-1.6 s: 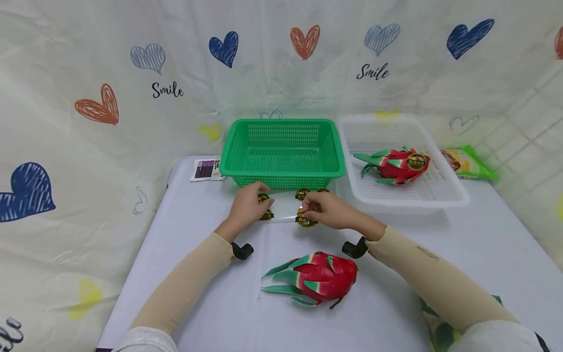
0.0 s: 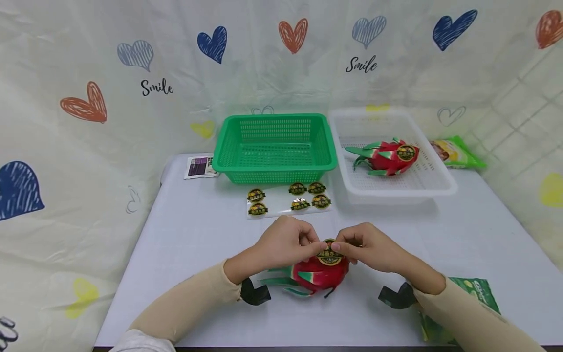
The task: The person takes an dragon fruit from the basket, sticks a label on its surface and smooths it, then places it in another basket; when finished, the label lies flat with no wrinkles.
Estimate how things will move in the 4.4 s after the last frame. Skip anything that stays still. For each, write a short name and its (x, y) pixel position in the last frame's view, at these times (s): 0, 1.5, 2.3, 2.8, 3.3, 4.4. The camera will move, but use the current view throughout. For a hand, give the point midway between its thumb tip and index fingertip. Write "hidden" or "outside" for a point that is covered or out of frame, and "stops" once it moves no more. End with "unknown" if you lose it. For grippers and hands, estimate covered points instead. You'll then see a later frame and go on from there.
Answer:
round black and gold sticker label: (330, 254) (327, 272) (326, 271) (326, 271) (324, 269) (321, 270)
left hand: (328, 252) (326, 269) (320, 267) (318, 270) (320, 274) (314, 265)
right hand: (344, 254) (343, 274) (342, 268) (345, 269) (344, 273) (338, 261)

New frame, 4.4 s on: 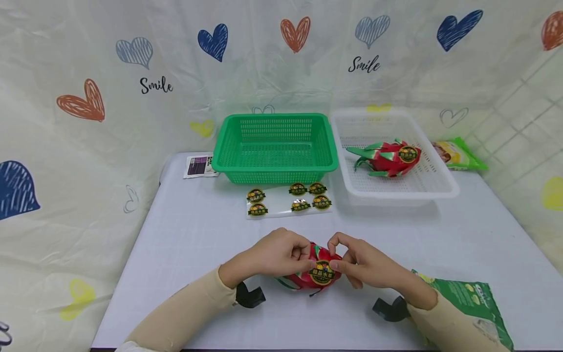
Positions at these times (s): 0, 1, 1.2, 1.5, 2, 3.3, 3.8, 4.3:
red dragon fruit with green tips: (311, 269) (309, 271) (305, 272) (300, 272) (299, 279) (384, 191) (398, 174) (397, 174)
round black and gold sticker label: (322, 273) (327, 272) (325, 273) (321, 275) (319, 281) (414, 189) (426, 170) (424, 170)
left hand: (315, 268) (315, 272) (317, 263) (332, 213) (347, 161) stops
right hand: (338, 264) (317, 267) (313, 268) (312, 270) (307, 277) (403, 188) (415, 168) (419, 167)

